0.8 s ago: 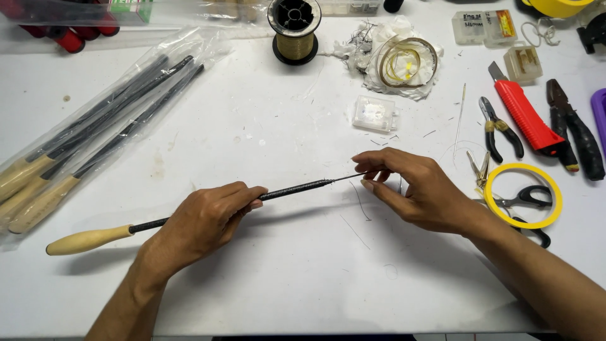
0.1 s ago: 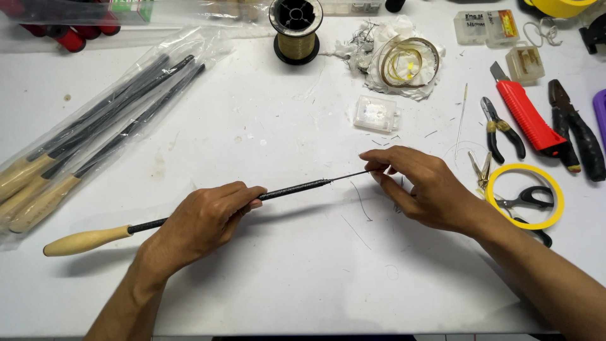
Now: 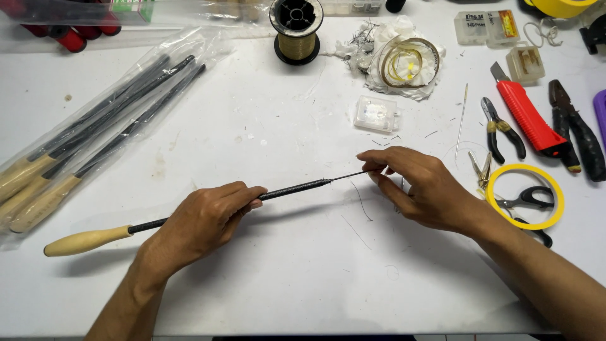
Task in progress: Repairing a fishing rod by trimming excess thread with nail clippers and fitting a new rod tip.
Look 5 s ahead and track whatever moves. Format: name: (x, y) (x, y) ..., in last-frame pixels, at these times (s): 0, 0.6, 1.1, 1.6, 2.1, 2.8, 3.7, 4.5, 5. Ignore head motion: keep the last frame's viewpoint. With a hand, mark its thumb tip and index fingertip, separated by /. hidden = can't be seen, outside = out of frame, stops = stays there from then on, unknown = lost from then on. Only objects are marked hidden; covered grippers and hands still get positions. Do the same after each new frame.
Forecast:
right hand: (377, 175)/(359, 159) (352, 182)/(332, 165) (348, 186)/(326, 166) (344, 193)/(323, 167) (334, 194)/(322, 183) (330, 197)/(322, 187) (333, 192)/(322, 183) stops

